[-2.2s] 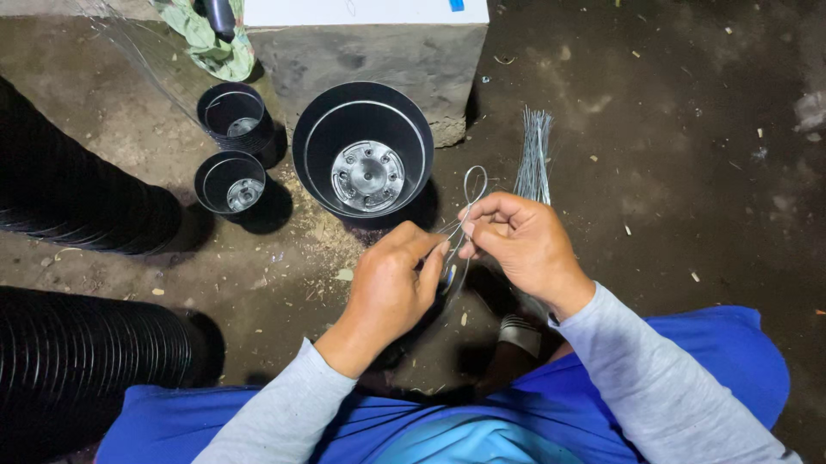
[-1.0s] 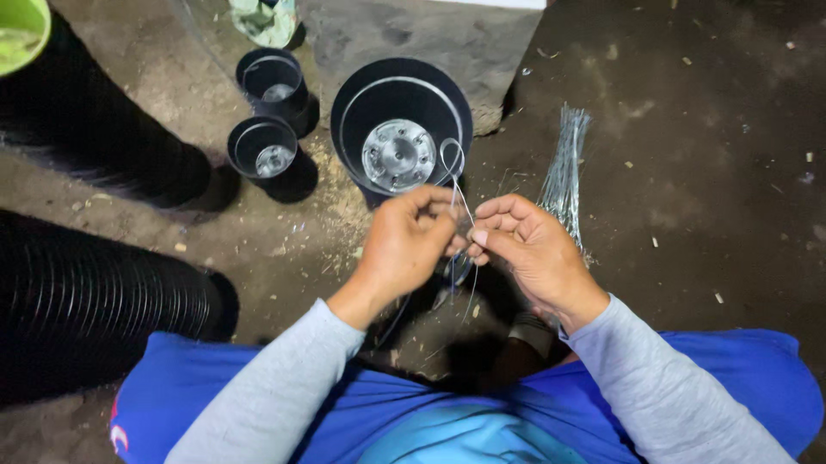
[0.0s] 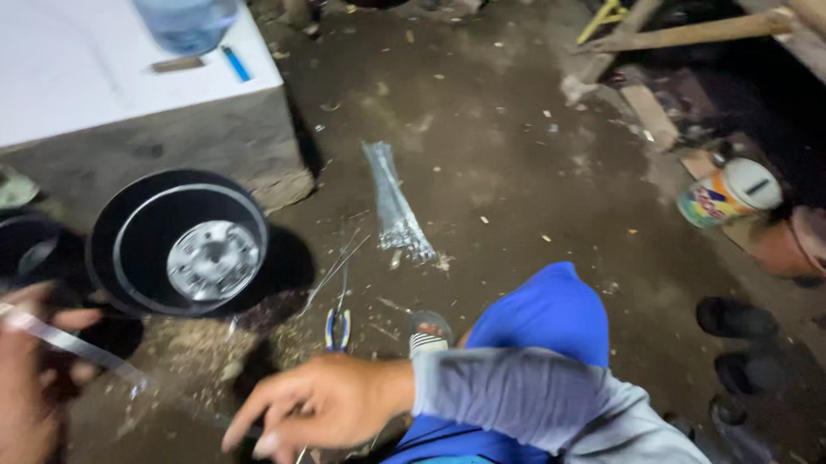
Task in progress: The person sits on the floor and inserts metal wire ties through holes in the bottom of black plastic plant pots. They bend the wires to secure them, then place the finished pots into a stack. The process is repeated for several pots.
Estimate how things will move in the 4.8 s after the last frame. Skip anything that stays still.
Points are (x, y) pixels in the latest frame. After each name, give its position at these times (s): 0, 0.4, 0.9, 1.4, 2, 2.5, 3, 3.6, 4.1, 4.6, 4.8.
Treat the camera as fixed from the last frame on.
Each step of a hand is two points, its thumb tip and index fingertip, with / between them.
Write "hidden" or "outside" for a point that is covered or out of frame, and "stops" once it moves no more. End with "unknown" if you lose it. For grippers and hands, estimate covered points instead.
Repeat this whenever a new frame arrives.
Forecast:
large black plastic pot: (178, 242) (178, 242) (178, 242) (189, 228) (164, 215) (172, 234) (181, 237) (187, 231) (183, 229) (193, 222) (197, 219)
looped metal wire hanger: (110, 365) (211, 263) (334, 140) (315, 115) (305, 109) (304, 86) (245, 96) (217, 95) (223, 82) (275, 69) (308, 74)
left hand: (58, 298)/(79, 275) (56, 281)/(60, 243) (176, 270)/(146, 248) (223, 286)/(223, 287) (206, 277)/(209, 248) (148, 249)/(143, 234) (189, 259)/(193, 240) (227, 262)/(212, 248) (253, 263)/(233, 251) (260, 258)/(252, 255) (265, 262)/(258, 257)
right hand: (273, 445)/(249, 441) (282, 442)/(267, 440) (317, 273)/(308, 265) (325, 252)/(318, 244) (315, 239)/(308, 231) (273, 227)/(265, 214) (239, 238)/(221, 211) (250, 246)/(223, 220) (258, 262)/(199, 228) (267, 260)/(259, 233) (274, 255)/(270, 237)

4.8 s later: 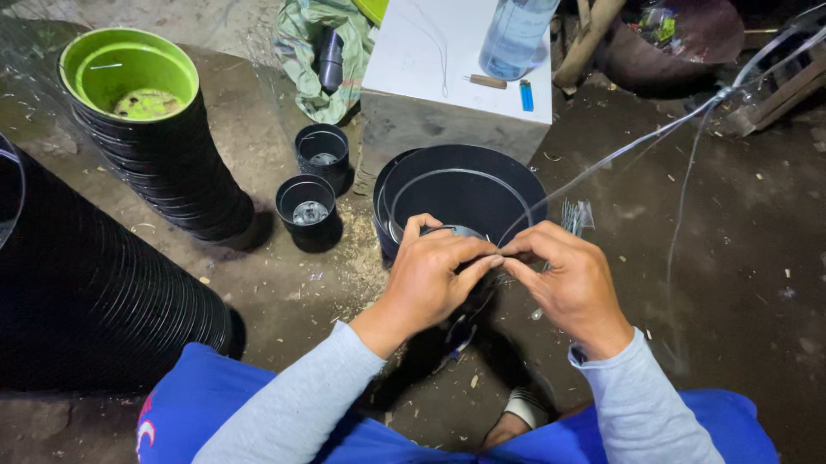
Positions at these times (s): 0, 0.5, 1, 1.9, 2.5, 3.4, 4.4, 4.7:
looped metal wire hanger: (639, 144) (690, 173) (645, 161) (664, 177) (559, 134) (609, 142) (596, 102) (580, 95)
left hand: (497, 264)/(492, 256) (494, 274)/(492, 263) (491, 273)/(488, 266) (506, 276)/(510, 243) (499, 245)/(494, 238) (495, 258)/(493, 246) (480, 222)/(475, 218) (469, 218)/(468, 217)
right hand: (502, 262)/(509, 247) (503, 271)/(509, 258) (494, 274)/(505, 266) (511, 266)/(511, 261) (507, 277)/(507, 271) (491, 275)/(495, 264) (627, 251)/(636, 254) (665, 244)/(662, 239)

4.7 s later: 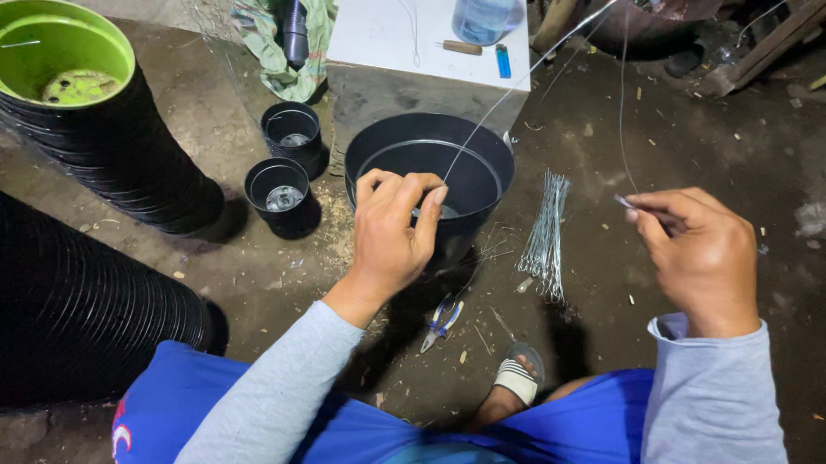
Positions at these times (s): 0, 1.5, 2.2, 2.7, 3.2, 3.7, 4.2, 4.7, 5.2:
large black plastic pot: (430, 178) (462, 281) (470, 269) (474, 266) (469, 265) (447, 175) (438, 168) (430, 179) (433, 180)
looped metal wire hanger: (549, 54) (484, 69) (442, 101) (422, 119) (410, 122) (470, 104) (456, 107) (443, 129) (431, 127)
left hand: (441, 192)/(439, 190) (370, 172)/(375, 162) (473, 259)/(471, 235) (464, 245)/(467, 232) (464, 242)/(466, 229) (485, 256)/(490, 231) (457, 253)/(470, 228) (451, 253)/(450, 241) (455, 248)/(453, 243)
right hand: (639, 207)/(636, 202) (561, 196)/(559, 188) (543, 200)/(545, 194) (511, 226)/(506, 214) (498, 233)/(498, 222) (510, 240)/(513, 232) (482, 241)/(495, 217) (463, 247)/(472, 238) (465, 252)/(472, 238)

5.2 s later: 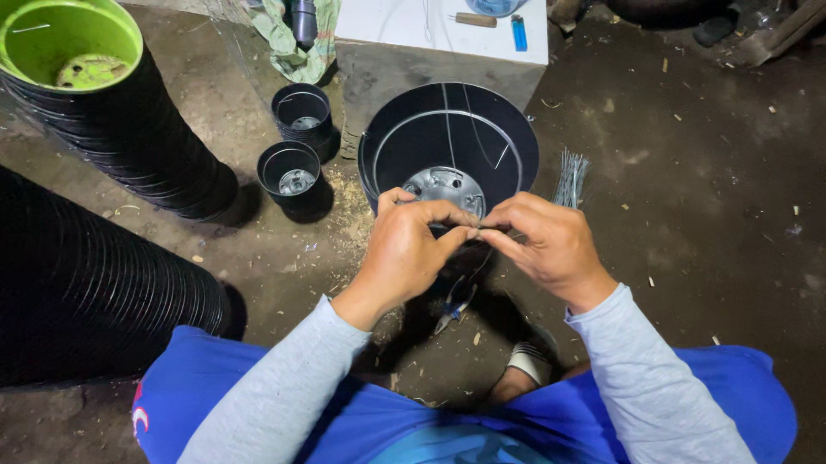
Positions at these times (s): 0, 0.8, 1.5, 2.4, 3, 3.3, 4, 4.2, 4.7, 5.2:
large black plastic pot: (448, 160) (449, 156) (448, 155) (448, 156) (444, 151) (386, 233) (296, 313) (350, 312) (286, 234) outside
looped metal wire hanger: (445, 103) (454, 96) (473, 89) (459, 64) (307, 105) (265, 214) (297, 213) (262, 209) (50, 224) outside
left hand: (471, 232)/(470, 227) (480, 220)/(481, 210) (490, 205)/(489, 187) (477, 214)/(472, 205) (293, 92)/outside (182, 192)/(224, 156) (295, 199)/(306, 180) (254, 182)/(274, 167) outside outside
right hand: (482, 236)/(489, 221) (496, 220)/(498, 215) (488, 229)/(500, 219) (477, 233)/(477, 218) (485, 245)/(484, 228) (477, 290)/(470, 273) (442, 341)/(425, 279) (461, 331)/(438, 290) (455, 257)/(446, 227) (38, 86)/(33, 67)

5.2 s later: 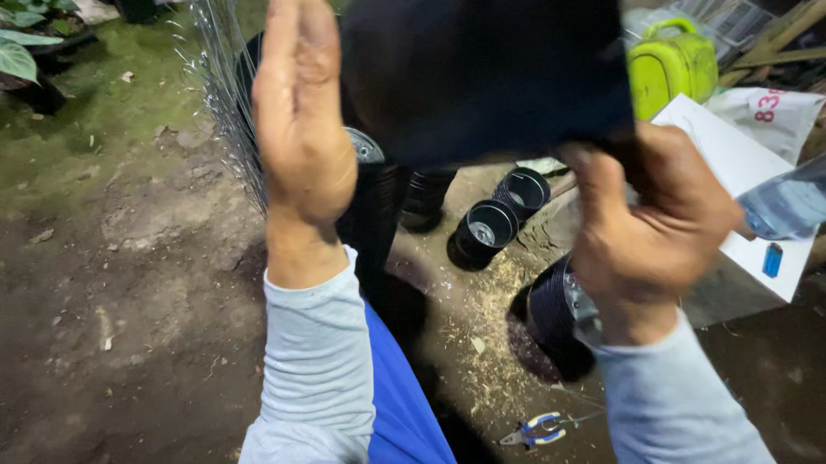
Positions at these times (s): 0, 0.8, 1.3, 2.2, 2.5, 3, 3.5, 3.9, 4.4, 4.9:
large black plastic pot: (484, 77) (352, 78) (342, 98) hidden hidden hidden hidden hidden hidden hidden
looped metal wire hanger: (449, 162) (282, 61) hidden hidden hidden hidden hidden hidden hidden hidden
looped metal wire hanger: hidden hidden hidden (600, 407) (600, 407) (600, 407) (600, 407) (624, 394) (682, 416) (629, 442)
left hand: (313, 35)/outside (228, 69)/outside (277, 120)/(221, 47) (524, 223)/(532, 202) (568, 290)/(577, 265) (558, 328)/(570, 301) (549, 332)/(559, 306) (577, 355)/(589, 334) (658, 428)/(666, 401) (660, 442)/(661, 443)
right hand: (585, 147)/(594, 139) (341, 168)/(353, 140) (329, 173)/(339, 161) (633, 440)/(641, 424) outside (520, 414)/(519, 391) (515, 402)/(514, 389) (643, 392)/(643, 377) (772, 424)/(769, 411) (733, 423)/(730, 413)

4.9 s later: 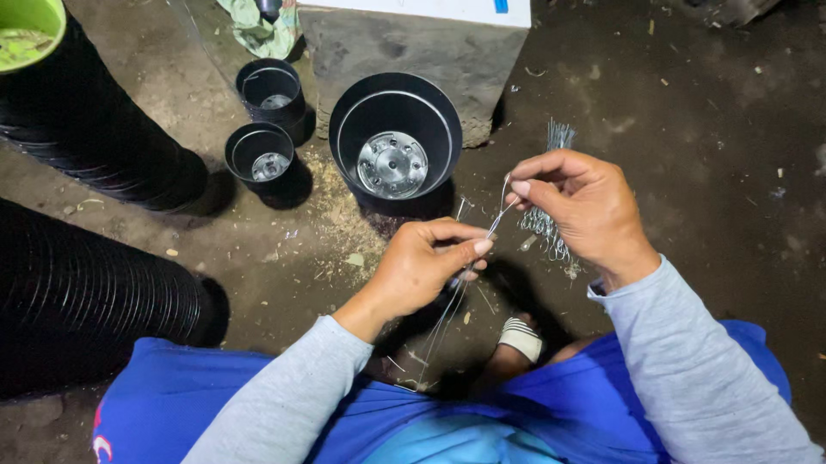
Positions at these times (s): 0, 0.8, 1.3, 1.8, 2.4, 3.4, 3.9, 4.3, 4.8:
looped metal wire hanger: (475, 258) (448, 246) (449, 250) (458, 256) (459, 253) (427, 230) (442, 233) (444, 224) (438, 204)
left hand: (484, 246)/(491, 241) (436, 213)/(443, 203) (433, 215)/(442, 200) (437, 221)/(447, 202) (434, 220)/(444, 197) (388, 192)/(390, 174) (437, 242)/(442, 228) (437, 249)/(443, 230) (404, 243)/(412, 231)
right hand: (522, 184)/(517, 175) (452, 247)/(445, 250) (463, 241)/(457, 250) (459, 254)/(459, 265) (470, 247)/(472, 262) (456, 262)/(453, 270) (458, 248)/(452, 255) (463, 243)/(456, 248) (480, 259)/(467, 260)

